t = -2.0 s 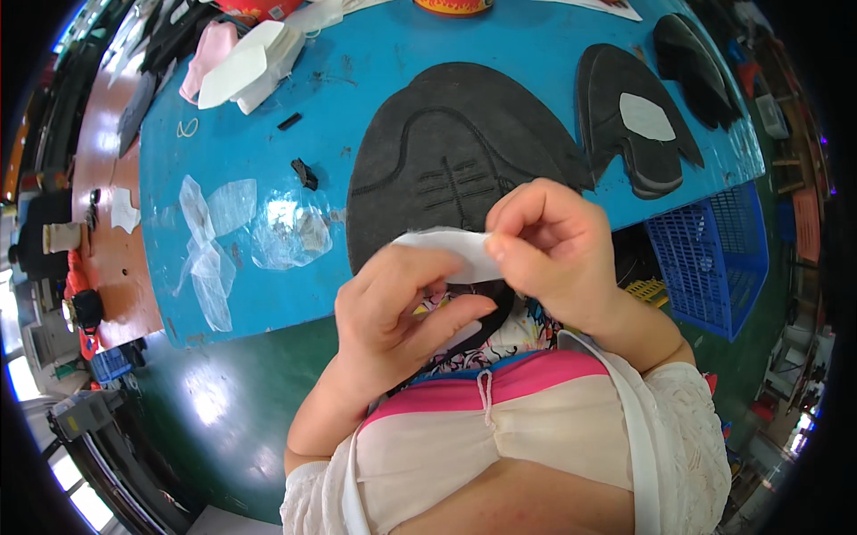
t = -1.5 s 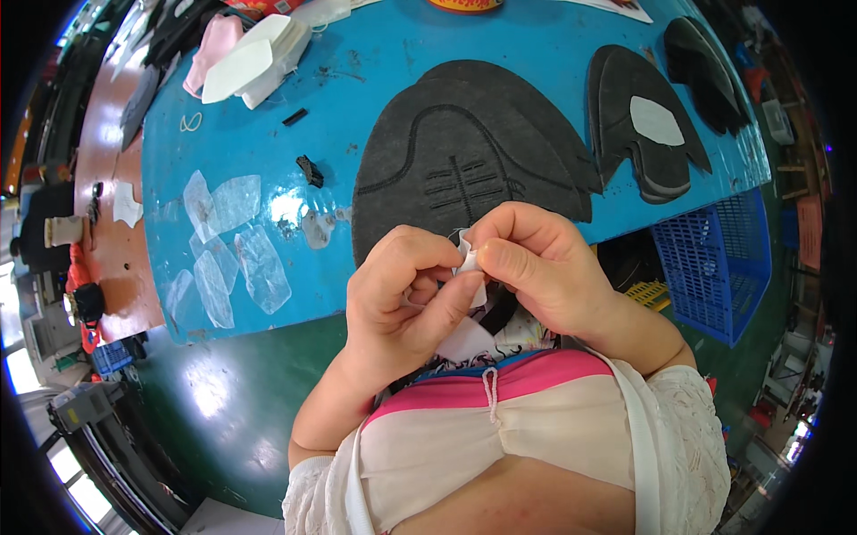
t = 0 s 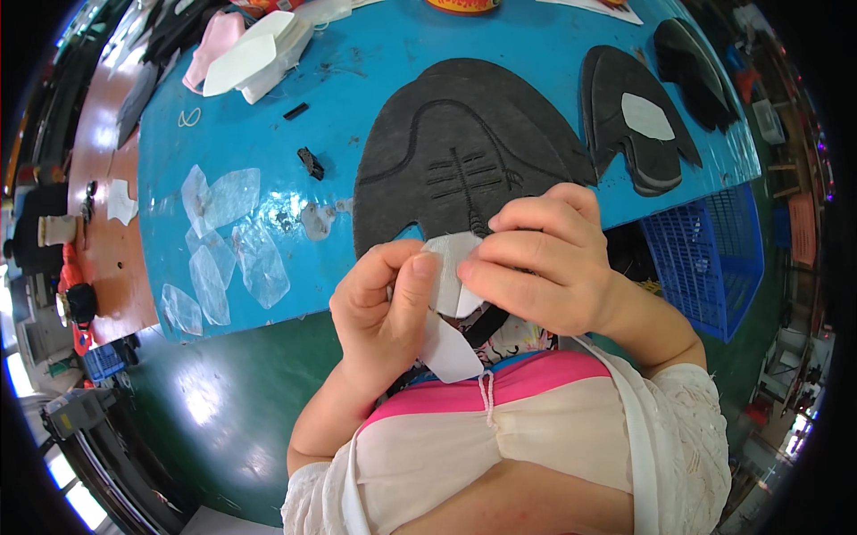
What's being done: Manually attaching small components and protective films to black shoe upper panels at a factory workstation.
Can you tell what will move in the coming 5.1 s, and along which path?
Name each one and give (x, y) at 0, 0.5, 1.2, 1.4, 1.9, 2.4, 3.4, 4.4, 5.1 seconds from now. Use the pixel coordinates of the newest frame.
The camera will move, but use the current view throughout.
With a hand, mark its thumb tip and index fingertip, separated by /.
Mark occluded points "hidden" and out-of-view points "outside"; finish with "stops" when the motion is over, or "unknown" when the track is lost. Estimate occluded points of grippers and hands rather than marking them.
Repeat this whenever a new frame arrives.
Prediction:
white fabric patch: (453, 272) (468, 179) (451, 172) (451, 173) (458, 171) (457, 178) (634, 113) (642, 116) (642, 116)
white fabric patch: hidden (293, 277) (486, 293) (476, 289) (454, 282) (434, 275) (470, 247) (443, 272) (449, 211)
white fabric patch: (450, 349) (310, 350) (392, 313) (414, 302) (465, 277) (391, 324) (448, 350) (390, 374) (468, 347)
black shoe upper panel: (458, 163) (458, 163) (458, 163) (458, 163) (458, 163) (458, 163) (632, 103) (637, 108) (637, 108)
left hand: (417, 256)/(428, 254) (261, 269)/(273, 270) (471, 309)/(463, 308) (468, 281)/(444, 288) (441, 243)/(432, 248) (389, 256)/(379, 266) (416, 228)/(427, 226) (355, 233)/(385, 239) (490, 291)/(468, 235)
right hand: (494, 283)/(484, 268) (492, 164)/(491, 160) (479, 159)/(484, 150) (482, 161)/(488, 151) (491, 177)/(504, 155) (482, 260)/(505, 145) (690, 101)/(690, 93) (503, 227)/(472, 236) (493, 235)/(505, 233)

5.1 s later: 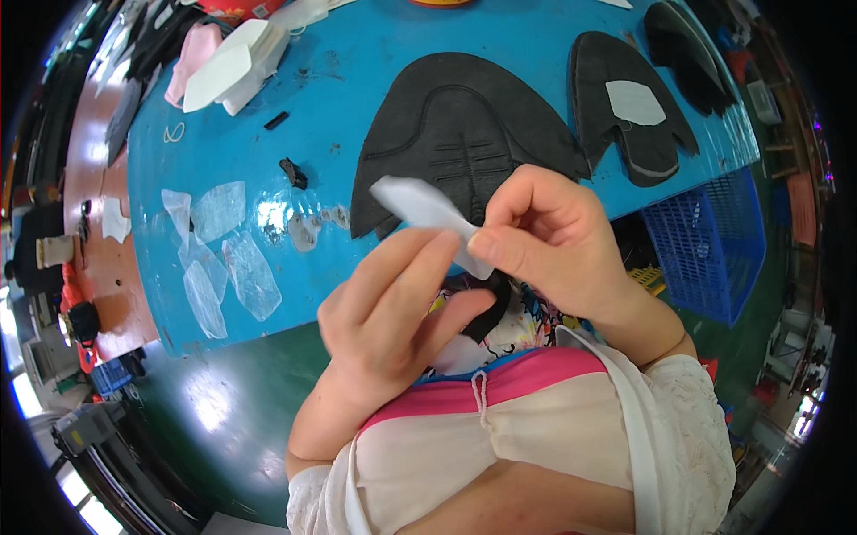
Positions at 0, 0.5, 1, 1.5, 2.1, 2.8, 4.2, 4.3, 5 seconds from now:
white fabric patch: (431, 218) (462, 214) (457, 230) (463, 243) (460, 221) (477, 184) (463, 160) (454, 162) (454, 162)
white fabric patch: (459, 354) (470, 355) (467, 361) (460, 357) (468, 356) (476, 350) (432, 287) (435, 287) (406, 313)
left hand: (481, 296)/(453, 241) (472, 272)/(469, 245) (464, 276)/(463, 259) (454, 269)/(459, 259) (460, 264)/(464, 252) (454, 258)/(458, 246) (434, 190)/(433, 165) (443, 191)/(436, 160) (414, 233)/(410, 189)
right hand: (478, 241)/(491, 237) (475, 244)/(483, 251) (477, 243)/(473, 258) (477, 245)/(482, 262) (470, 257)/(472, 261) (471, 271)/(481, 251) (522, 195)/(526, 171) (484, 229)/(473, 140) (507, 172)/(525, 121)

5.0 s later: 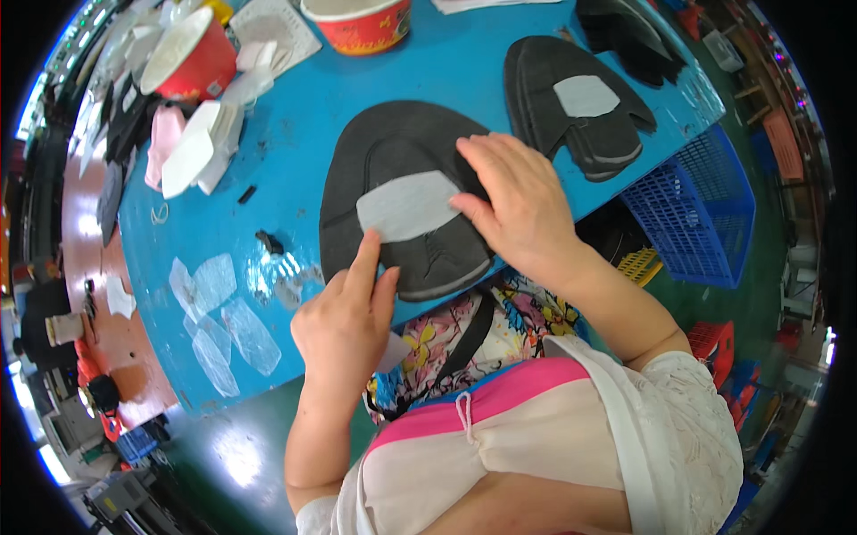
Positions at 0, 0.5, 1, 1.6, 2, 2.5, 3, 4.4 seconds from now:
white fabric patch: (408, 206) (400, 213) (581, 95) stops
white fabric patch: (392, 352) (421, 388) (410, 341) (320, 388) (329, 363) (311, 377) (384, 217) (393, 231)
black shoe upper panel: (406, 194) (401, 199) (567, 92) stops
clear backing film: hidden (395, 344) (386, 277) (328, 347) (343, 330) (313, 323) (289, 331) (289, 331)
left hand: (387, 277)/(374, 238) (388, 316)/(355, 270) (359, 251)/(349, 240) (240, 346)/(233, 336) (246, 327)/(259, 313) (199, 325)/(215, 316) (448, 316)/(398, 278) (394, 282)/(397, 270)
right hand: (463, 202)/(468, 150) (455, 172)/(459, 125) (553, 100)/(552, 60) (361, 369)/(347, 356) (364, 353)/(375, 340) (374, 345)/(356, 318) (420, 285)/(431, 271) (419, 271)/(426, 272)

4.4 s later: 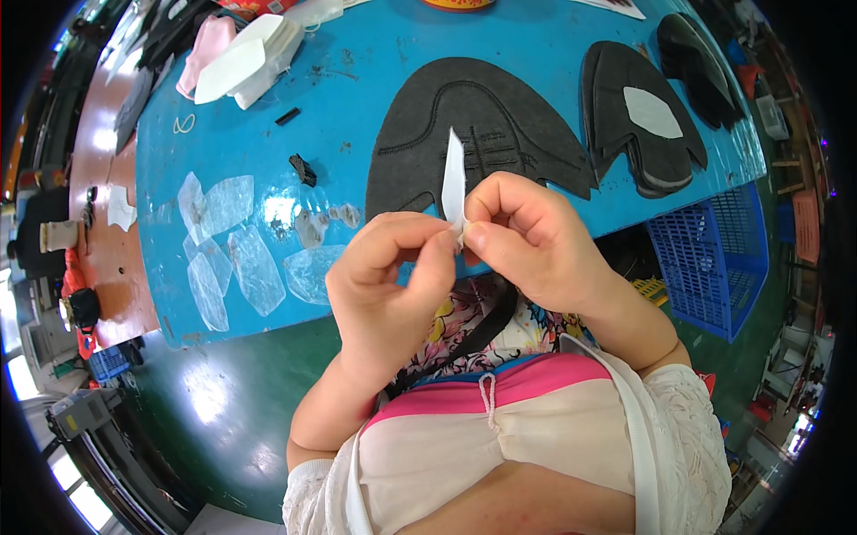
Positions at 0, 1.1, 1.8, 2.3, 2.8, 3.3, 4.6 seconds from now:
white fabric patch: (454, 185) (497, 138) (471, 150) (658, 97) stops
white fabric patch: hidden (313, 232) (460, 245) (448, 252) (432, 288) (438, 267) (433, 184)
black shoe upper panel: (475, 144) (475, 144) (475, 144) (475, 144) (475, 144) (462, 144) (648, 95)
left hand: (439, 239)/(446, 226) (276, 244)/(277, 250) (424, 267)/(429, 253) (420, 254)/(416, 241) (401, 271)/(402, 265) (399, 244)/(402, 245) (384, 181)/(369, 162)
right hand: (471, 233)/(476, 236) (556, 129)/(549, 123) (517, 155)/(518, 148) (468, 245)/(475, 137) (488, 199)/(515, 123) (503, 132)/(528, 86) (479, 185)/(456, 161)

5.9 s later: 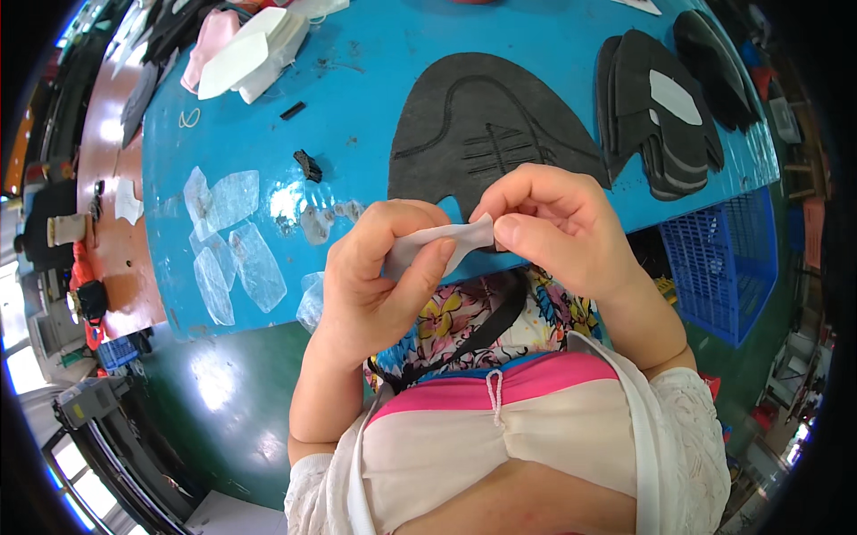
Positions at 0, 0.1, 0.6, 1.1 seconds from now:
white fabric patch: (442, 243) (447, 243) (458, 189) (461, 190)
left hand: (447, 246)/(438, 234) (453, 255)/(444, 237) (492, 276)/(456, 232) (452, 251)/(450, 232)
right hand: (498, 227)/(488, 216) (498, 225)/(493, 220) (468, 243)/(468, 237) (468, 234)/(467, 233)

